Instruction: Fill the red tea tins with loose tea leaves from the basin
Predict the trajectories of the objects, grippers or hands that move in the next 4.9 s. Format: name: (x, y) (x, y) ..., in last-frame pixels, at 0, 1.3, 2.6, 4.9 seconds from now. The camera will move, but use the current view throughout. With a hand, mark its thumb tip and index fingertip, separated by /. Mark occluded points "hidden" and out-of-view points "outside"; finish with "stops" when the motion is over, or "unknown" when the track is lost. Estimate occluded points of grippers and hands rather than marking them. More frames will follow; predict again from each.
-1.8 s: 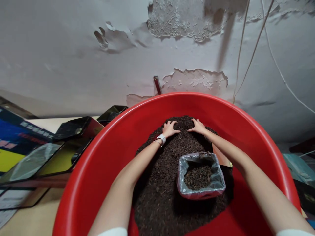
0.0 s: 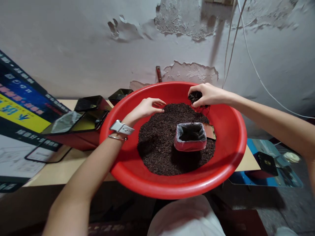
left hand: (165, 111)/(167, 106) (174, 129)/(173, 115) (201, 111)/(204, 108) (177, 125)/(178, 117)
right hand: (194, 106)/(188, 100) (182, 129)/(174, 115) (202, 106)/(199, 101) (187, 125)/(183, 121)

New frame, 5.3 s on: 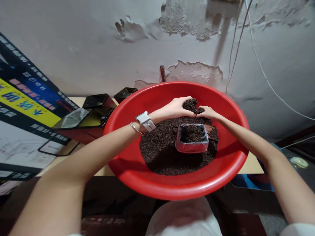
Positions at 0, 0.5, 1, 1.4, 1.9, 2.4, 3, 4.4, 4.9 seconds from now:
clear plastic liner bag: (192, 136) (192, 136) (192, 136) (192, 136) (192, 136) (192, 136) (192, 136) (192, 134) (192, 126)
left hand: (195, 115)/(196, 103) (202, 121)/(204, 115) (185, 116)/(185, 111) (170, 114)/(169, 112) (177, 114)/(177, 112) (175, 113)/(175, 112) (193, 140)/(200, 136) (182, 124)/(177, 128) (175, 114)/(171, 117)
right hand: (197, 116)/(197, 113) (198, 117)/(199, 113) (193, 117)/(191, 109) (184, 139)/(180, 124) (182, 132)/(178, 123) (186, 138)/(182, 134) (208, 103)/(203, 111) (200, 121)/(206, 126) (208, 124)/(210, 117)

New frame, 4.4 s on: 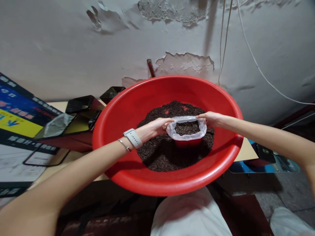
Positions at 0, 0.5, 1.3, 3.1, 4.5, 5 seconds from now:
clear plastic liner bag: (187, 128) (185, 121) (186, 122) (194, 127) (192, 121) (187, 120)
left hand: (175, 120)/(171, 124) (166, 111)/(163, 114) (168, 112)/(167, 116) (143, 106)/(148, 100) (183, 137)/(181, 111) (186, 133)/(186, 117)
right hand: (194, 115)/(201, 120) (202, 117)/(203, 110) (201, 119)/(201, 120) (182, 101)/(183, 99) (198, 95)/(202, 102) (196, 128)/(192, 121)

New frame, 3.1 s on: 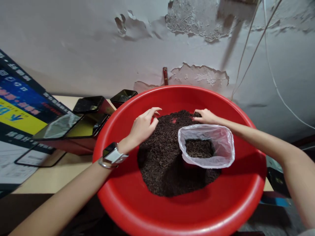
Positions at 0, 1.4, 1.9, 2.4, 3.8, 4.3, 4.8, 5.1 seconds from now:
clear plastic liner bag: (206, 146) (205, 139) (199, 138) (204, 144) (208, 150) (200, 150) stops
black tin lid: hidden hidden hidden hidden (223, 149) (219, 140) (216, 133) (215, 130)
left hand: (156, 118)/(162, 111) (196, 160)/(196, 128) (200, 155)/(199, 135) unknown
right hand: (196, 115)/(196, 113) (213, 112)/(215, 119) (212, 151)/(207, 141) (213, 142)/(199, 136) (230, 150)/(228, 142) unknown

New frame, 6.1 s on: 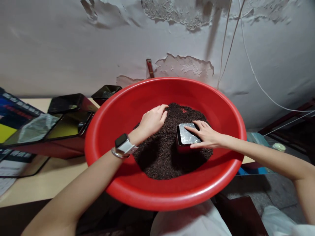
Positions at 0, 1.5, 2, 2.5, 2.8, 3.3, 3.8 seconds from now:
red tea tin: (190, 140) (191, 141) (219, 116) hidden (295, 201) (266, 169) outside
black tin lid: (190, 134) (189, 133) (212, 84) outside (273, 165) (252, 154) (266, 163)
left hand: (166, 112)/(168, 108) (186, 150)/(174, 120) (219, 114)/(205, 87) outside (268, 224)/(263, 204) (280, 213)/(283, 202) outside
right hand: (189, 149)/(183, 127) (201, 150)/(192, 123) (236, 116)/(244, 82) outside (273, 177)/(293, 180) (244, 156)/(254, 159) (305, 192)/(294, 176)

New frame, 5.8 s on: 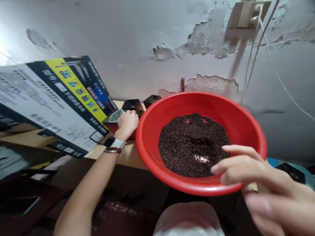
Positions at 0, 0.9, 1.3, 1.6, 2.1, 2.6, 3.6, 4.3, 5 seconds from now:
red tea tin: (129, 126) (144, 86) (205, 144) (204, 140) (201, 132) (199, 132) (202, 138) stops
black tin lid: hidden (150, 79) (207, 140) (206, 130) (202, 131) (204, 134) (213, 120) hidden hidden
clear plastic liner bag: hidden hidden hidden hidden hidden hidden (200, 140) (202, 132) (199, 129)
left hand: (138, 116)/(136, 117) (149, 100)/(143, 101) (199, 147)/(198, 146) (198, 138)/(195, 137) (193, 139)/(192, 138) (198, 131)/(192, 136) (193, 132)/(193, 133) (200, 137)/(197, 132) (199, 119)/(196, 114)
right hand: (240, 188)/(228, 173) (193, 92)/(192, 83) (209, 133)/(208, 133) (211, 126)/(207, 127) (209, 124)/(204, 124) (206, 130)/(203, 132) (213, 115)/(215, 116) (205, 122)/(202, 124) (199, 134)/(198, 131)

